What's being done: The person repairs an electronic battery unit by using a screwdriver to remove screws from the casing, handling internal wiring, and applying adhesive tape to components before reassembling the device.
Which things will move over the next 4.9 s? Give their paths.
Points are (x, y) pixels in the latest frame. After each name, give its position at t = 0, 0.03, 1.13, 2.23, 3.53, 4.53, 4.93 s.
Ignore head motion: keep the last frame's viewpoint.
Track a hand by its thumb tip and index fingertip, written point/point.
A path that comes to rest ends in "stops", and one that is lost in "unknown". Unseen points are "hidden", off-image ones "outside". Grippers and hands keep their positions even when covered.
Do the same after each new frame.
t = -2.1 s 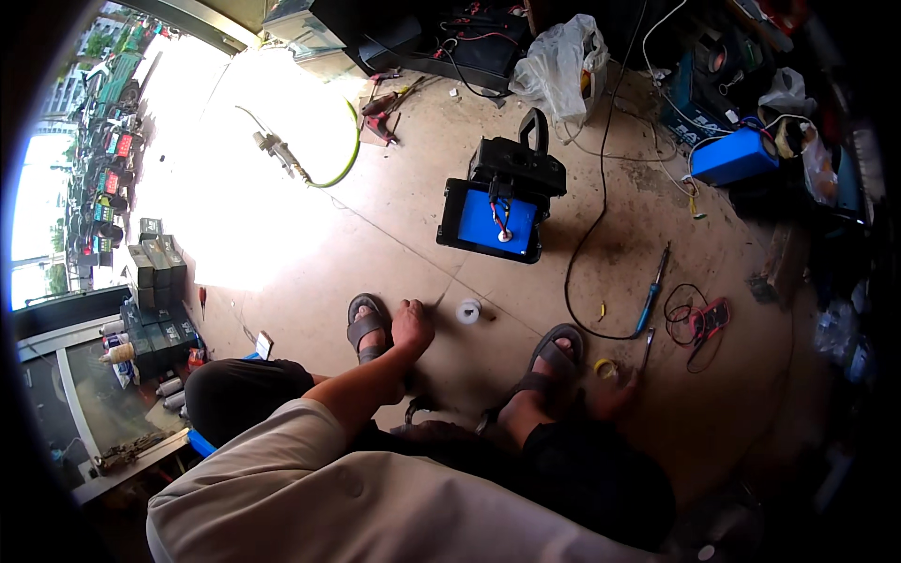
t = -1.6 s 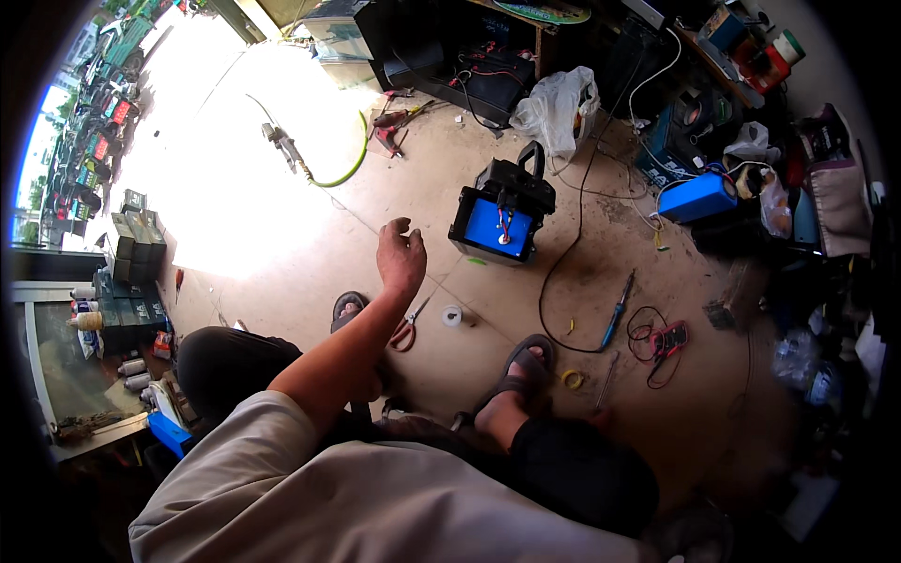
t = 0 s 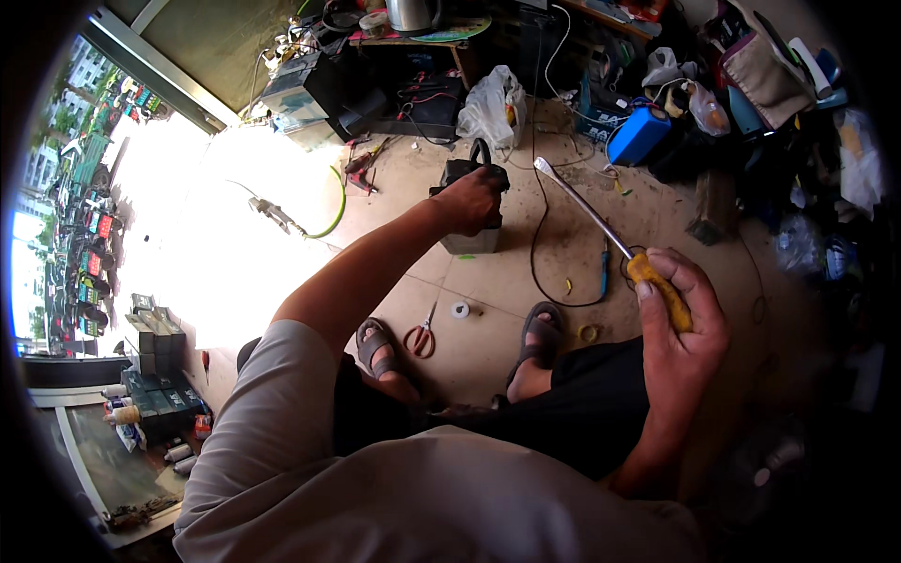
long screwdriver with yellow handle: (621, 243) (622, 243) (614, 247) (507, 209) (502, 207) (524, 199) (520, 216)
left hand: (478, 218)/(483, 218) (478, 218)/(482, 218) (483, 217)/(487, 211) (475, 247)/(483, 232) stops
right hand: (651, 288)/(657, 262) (651, 288)/(657, 262) (643, 294)/(650, 269) (539, 227)/(538, 220) (534, 217)/(540, 208) (561, 206)/(564, 203) (563, 234)/(559, 223)

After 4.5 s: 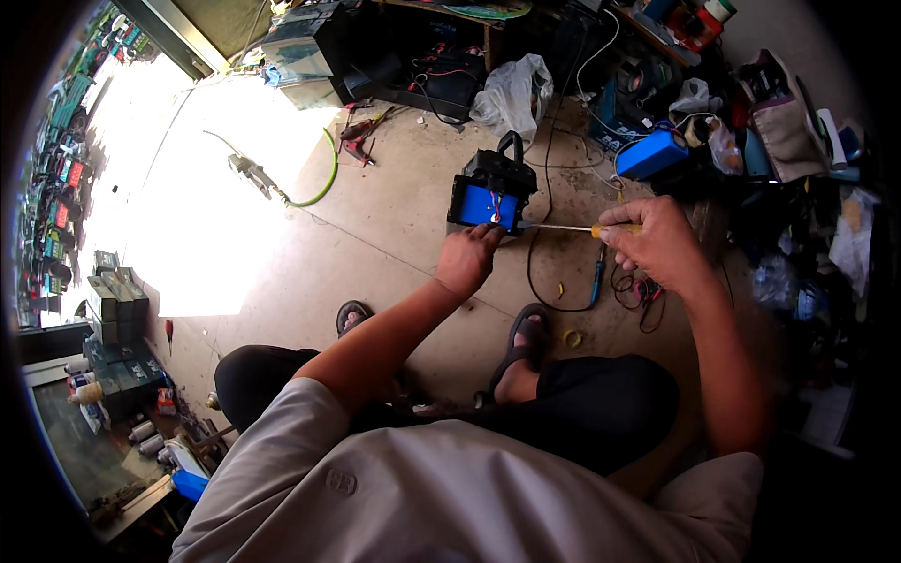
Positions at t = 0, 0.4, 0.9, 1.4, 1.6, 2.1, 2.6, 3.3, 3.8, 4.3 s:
long screwdriver with yellow handle: (580, 228) (574, 247) (577, 238) (576, 218) (586, 227) (576, 236) (577, 213) (584, 247) (547, 272) (516, 272)
left hand: (486, 246)/(500, 230) (484, 247)/(500, 230) (486, 241)/(501, 231) (483, 242)/(498, 229) (484, 244)/(499, 232) (485, 241)/(501, 233) (485, 242)/(500, 233) (485, 243)/(500, 233) (474, 200)/(483, 180) (475, 206)/(480, 182)
right hand: (606, 237)/(605, 231) (601, 264)/(598, 251) (607, 253)/(598, 241) (614, 225)/(600, 214) (626, 239)/(610, 221) (606, 255)/(595, 232) (611, 219)/(593, 202) (611, 266)/(608, 243) (568, 306)/(568, 285) (523, 295)/(526, 276)

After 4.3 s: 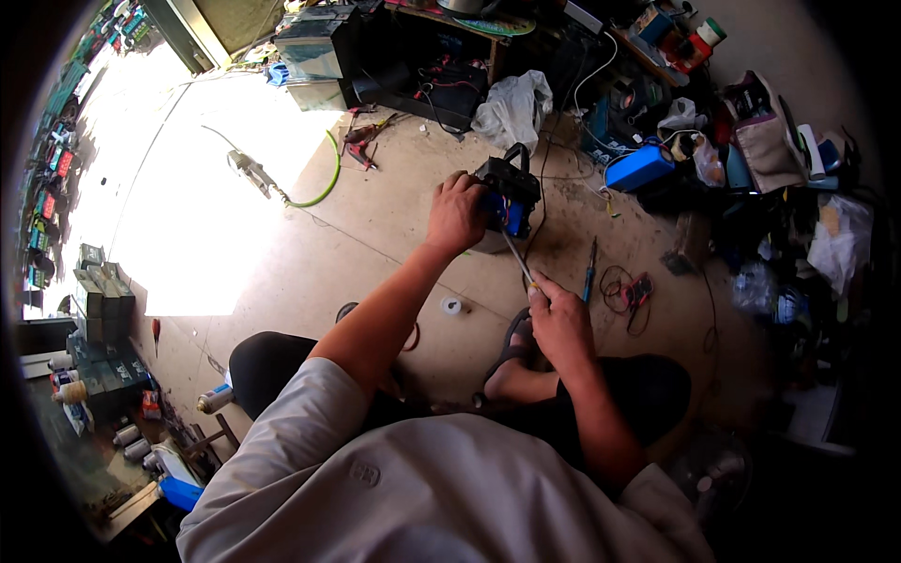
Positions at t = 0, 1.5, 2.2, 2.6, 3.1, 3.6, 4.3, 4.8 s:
long screwdriver with yellow handle: (525, 270) (522, 279) (529, 309) (517, 307) (511, 310) stops
left hand: (483, 211)/(488, 188) (482, 216)/(489, 193) (486, 215)/(487, 211) stops
right hand: (533, 290)/(534, 274) (535, 299)/(529, 287) (539, 336)/(534, 319) (523, 341)/(522, 323) (515, 343)/(517, 323) stops

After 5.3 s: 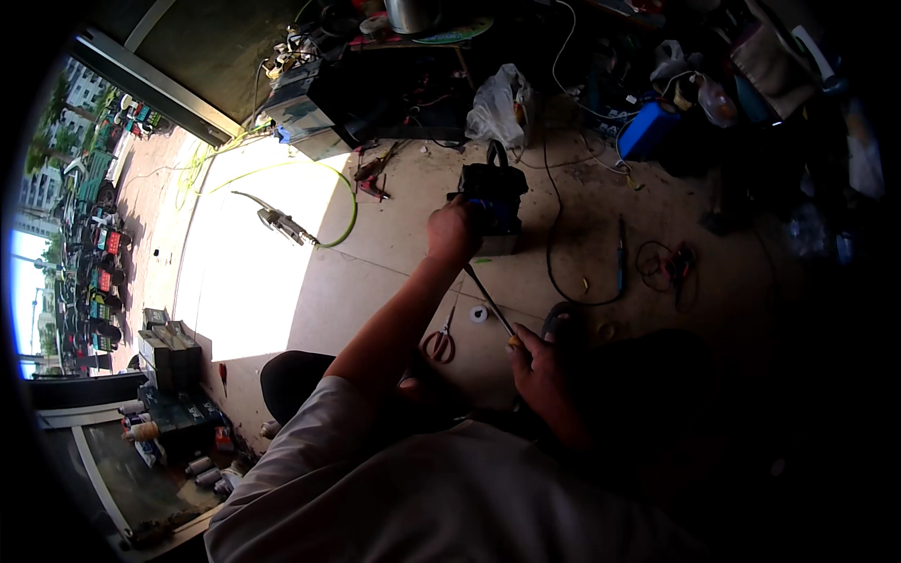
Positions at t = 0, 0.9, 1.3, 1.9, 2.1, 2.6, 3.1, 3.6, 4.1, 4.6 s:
long screwdriver with yellow handle: (501, 317) (500, 320) (513, 316) (557, 293) (669, 240) (602, 276) (597, 265) (584, 249) (583, 257) (572, 301)
left hand: (472, 222)/(475, 219) (473, 225)/(473, 215) (466, 214)/(465, 209) (413, 215)/(413, 209) (415, 208)/(414, 202) (428, 313)/(424, 315) (421, 339)/(416, 336) (409, 349)/(408, 347) (425, 324)/(419, 322) (425, 285)/(420, 290)
right hand: (509, 351)/(515, 330) (514, 347)/(518, 328) (526, 344)/(529, 324) (576, 320)/(582, 292) (688, 291)/(697, 257) (604, 320)/(604, 330) (609, 326)/(611, 326) (601, 316)/(601, 311) (605, 310)/(599, 314) (575, 327)/(581, 318)

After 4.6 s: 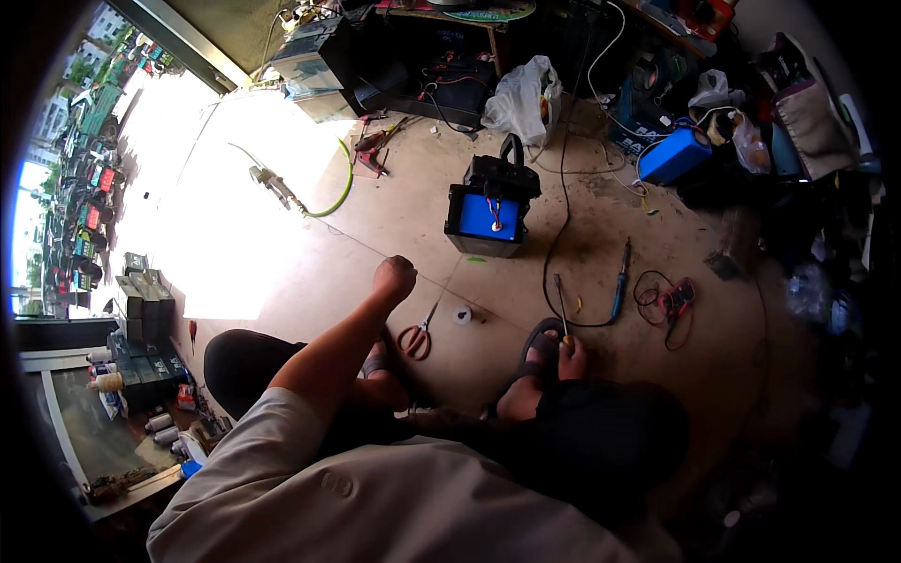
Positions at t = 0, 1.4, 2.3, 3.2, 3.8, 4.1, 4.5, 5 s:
long screwdriver with yellow handle: (565, 320) (573, 302) stops
roll of yellow tape: hidden hidden (665, 236) (518, 249) (536, 257) (526, 251) (530, 220) (534, 199)
left hand: (414, 272)/(408, 277) (443, 285)/(442, 273) (473, 211)/(481, 204) (496, 242)/(497, 236) (478, 238)/(489, 236) (487, 243)/(493, 240) (491, 218)/(495, 211) (507, 208)/(504, 196)
right hand: (561, 344)/(568, 336) (577, 360)/(585, 356) (663, 265)/(663, 248) (500, 275)/(522, 267) (524, 272)/(528, 255) (522, 253)/(523, 246) (527, 214)/(535, 216) (534, 196)/(541, 200)

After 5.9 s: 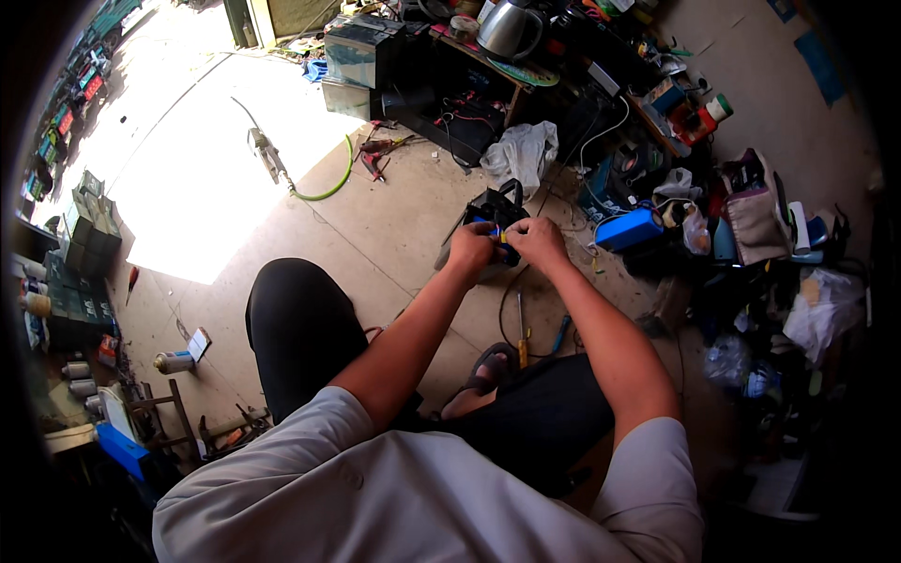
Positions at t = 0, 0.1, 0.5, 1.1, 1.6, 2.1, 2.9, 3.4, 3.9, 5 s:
left hand: (500, 237)/(496, 228) (500, 237)/(497, 228) (496, 239)/(498, 228) (499, 239)/(496, 234) (494, 237)/(493, 238) (490, 235)/(491, 239) (497, 233)/(499, 234) (500, 235)/(501, 239) stops

